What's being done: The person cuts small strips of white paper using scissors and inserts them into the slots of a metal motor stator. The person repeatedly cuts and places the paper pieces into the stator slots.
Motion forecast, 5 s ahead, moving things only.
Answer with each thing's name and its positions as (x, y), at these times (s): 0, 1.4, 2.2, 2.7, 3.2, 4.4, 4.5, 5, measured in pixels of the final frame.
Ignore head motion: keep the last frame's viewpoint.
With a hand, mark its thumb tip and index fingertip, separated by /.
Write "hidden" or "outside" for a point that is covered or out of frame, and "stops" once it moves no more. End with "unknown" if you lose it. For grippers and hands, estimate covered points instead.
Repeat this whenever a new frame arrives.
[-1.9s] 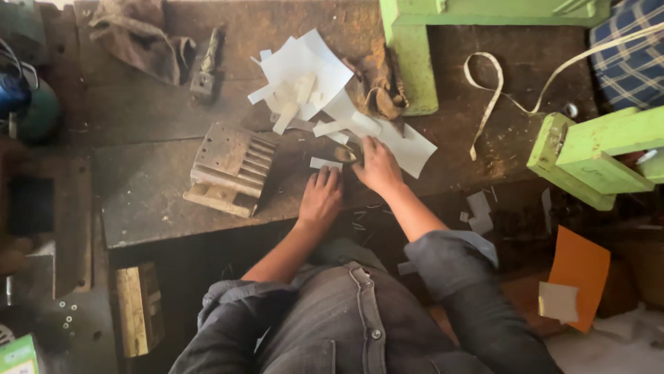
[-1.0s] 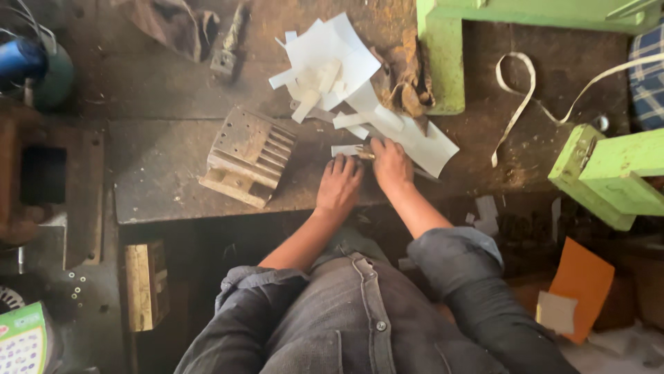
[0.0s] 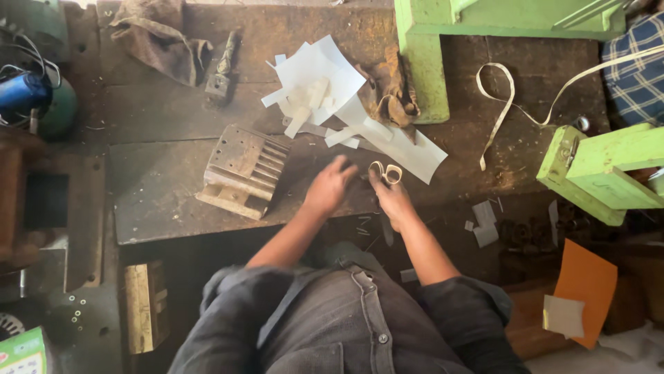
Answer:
brass-handled scissors: (387, 187) (364, 183) (374, 162) stops
small white paper strip: hidden (337, 169) (354, 167) (330, 212) (282, 195) hidden hidden hidden
left hand: (347, 179)/(360, 162) (343, 200)/(348, 179) (344, 188)/(339, 181) (323, 217)/(319, 207) (276, 241)/(265, 233) (229, 250)/(222, 245) (220, 242)/(211, 234) (211, 193)/(195, 175)
right hand: (371, 173)/(368, 180) (360, 177)/(359, 168) (359, 177)/(358, 171) (333, 213)/(333, 201) (275, 198)/(277, 188) (267, 195)/(271, 186) (270, 196)/(273, 186) (273, 191)/(272, 182)

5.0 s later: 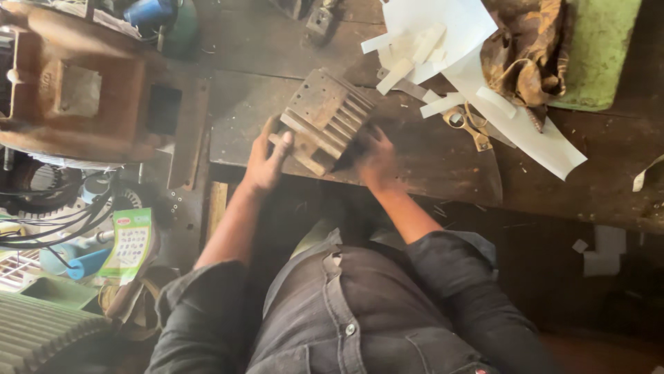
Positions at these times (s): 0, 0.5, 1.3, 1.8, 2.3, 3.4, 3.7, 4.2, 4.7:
finned metal motor stator: (324, 121) (358, 134) (388, 144) (396, 144) (385, 142) (328, 128) (321, 126) stops
small white paper strip: hidden hidden hidden hidden hidden (417, 147) (410, 171) (430, 208) (443, 203)
left hand: (291, 134)/(283, 112) (308, 150)/(311, 142) (331, 146)/(334, 142) (342, 145)/(338, 140) (332, 161)/(339, 143) (308, 94)/(305, 93) (264, 94)/(259, 97) (429, 195)/(427, 183) (449, 187)/(449, 176)
right hand: (355, 147)/(357, 137) (407, 140)/(399, 135) (433, 133)/(431, 127) (448, 132)/(441, 132) (431, 135)/(418, 135) (411, 198)/(412, 170) (412, 198)/(407, 188) (442, 194)/(446, 186) (458, 178)/(467, 173)

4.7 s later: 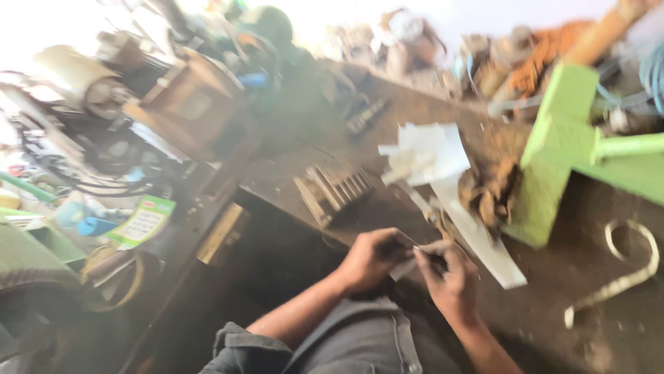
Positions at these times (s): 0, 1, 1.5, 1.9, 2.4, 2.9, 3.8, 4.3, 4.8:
brass-handled scissors: (444, 229) (444, 229) (444, 229) (444, 229) (444, 229) (449, 248) (448, 248) (460, 272) (464, 268)
small white paper strip: (404, 267) (419, 243) (410, 243) (405, 256) (405, 275) (417, 237) (421, 236) (437, 252) (427, 241)
left hand: (410, 254)/(411, 247) (404, 254)/(409, 231) (399, 242)/(398, 235) (399, 245)/(399, 237) (407, 265)/(412, 255) (410, 263)/(426, 247) (415, 264)/(430, 250) (419, 269)/(425, 256) (431, 241)/(437, 234)
right hand: (419, 253)/(425, 250) (433, 242)/(436, 232) (416, 252)/(419, 246) (425, 253)/(428, 250) (422, 274)/(427, 270) (439, 245)/(447, 237) (441, 243)/(450, 242) (441, 251)/(445, 250) (445, 247)/(459, 247)

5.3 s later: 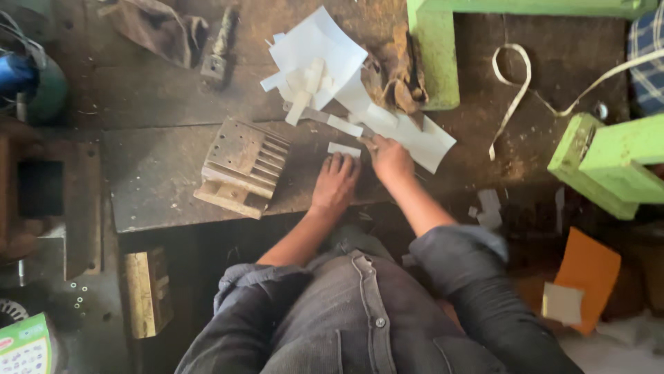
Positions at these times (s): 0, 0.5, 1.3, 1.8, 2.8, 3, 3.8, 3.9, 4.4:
finned metal motor stator: (243, 166) (243, 166) (243, 166) (243, 166) (237, 169) (231, 170) stops
small white paper strip: (343, 150) (340, 150) (349, 168) (288, 189) hidden hidden hidden hidden hidden
left hand: (350, 179)/(355, 155) (347, 182)/(353, 161) (331, 173)/(316, 155) (227, 174)/(223, 165) (196, 152)/(189, 155) (190, 151)/(185, 164) (181, 154)/(186, 161) (180, 155)/(185, 164) (183, 152)/(188, 152)
right hand: (366, 145)/(372, 140) (366, 152)/(365, 141) (347, 188)/(350, 165) (279, 194)/(283, 182) (261, 195)/(264, 178) (261, 194)/(266, 186) (264, 197)/(268, 185) (260, 197)/(264, 191) (266, 187)/(261, 184)

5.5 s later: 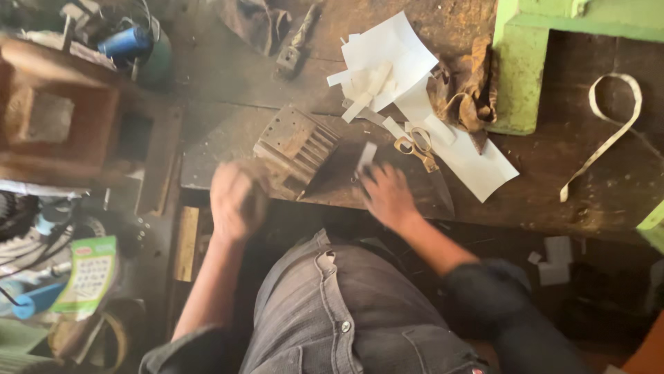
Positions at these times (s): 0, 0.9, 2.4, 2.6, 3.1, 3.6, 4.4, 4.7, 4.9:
small white paper strip: (366, 157) (392, 226) (368, 202) (366, 209) (391, 219) (409, 198) (397, 156) stops
left hand: (265, 178)/(265, 172) (392, 210)/(394, 202) (362, 192)/(365, 180) (363, 191)/(372, 183) (393, 203)/(396, 193) (400, 187)/(411, 181) (396, 190)/(408, 166) (395, 191)/(409, 164) (397, 190)/(409, 170)
right hand: (362, 195)/(362, 176) (405, 222)/(407, 216) (392, 198)/(396, 187) (376, 210)/(384, 201) (407, 206)/(415, 203) (429, 199)/(432, 188) (421, 163)/(426, 151) (419, 165)/(424, 156) (426, 169)/(427, 156)

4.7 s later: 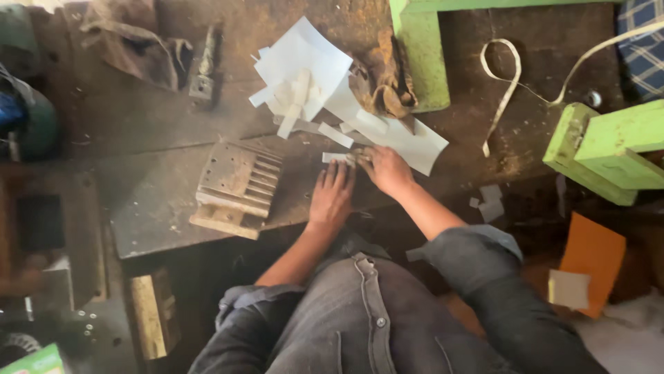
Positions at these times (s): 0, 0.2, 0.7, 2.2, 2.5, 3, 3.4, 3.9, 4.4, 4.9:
brass-handled scissors: (369, 157) (370, 168) (387, 166) (368, 156) (368, 153) (372, 158) stops
finned metal motor stator: (238, 188) (238, 188) (238, 188) (238, 188) (238, 188) (238, 188) (232, 186) (232, 187) (224, 190) (226, 189)
small white paper strip: (338, 158) (339, 158) (356, 162) (335, 158) (330, 176) (318, 215) (275, 205) hidden hidden hidden
left hand: (346, 191)/(351, 163) (347, 190)/(352, 168) (356, 193)/(361, 178) (346, 192)/(352, 167) (342, 171)/(349, 156) (302, 213)/(299, 204) (200, 175)/(176, 161) (201, 171)/(185, 168) (201, 170)/(199, 176) (204, 170)/(200, 175)
right hand: (360, 161)/(362, 151) (367, 163)/(365, 150) (367, 165)/(366, 161) (355, 152)/(359, 140) (359, 157)/(368, 136) (313, 222)/(311, 204) (261, 206)/(262, 198) (254, 204)/(255, 199) (261, 215)/(262, 203) (262, 211)/(264, 205)

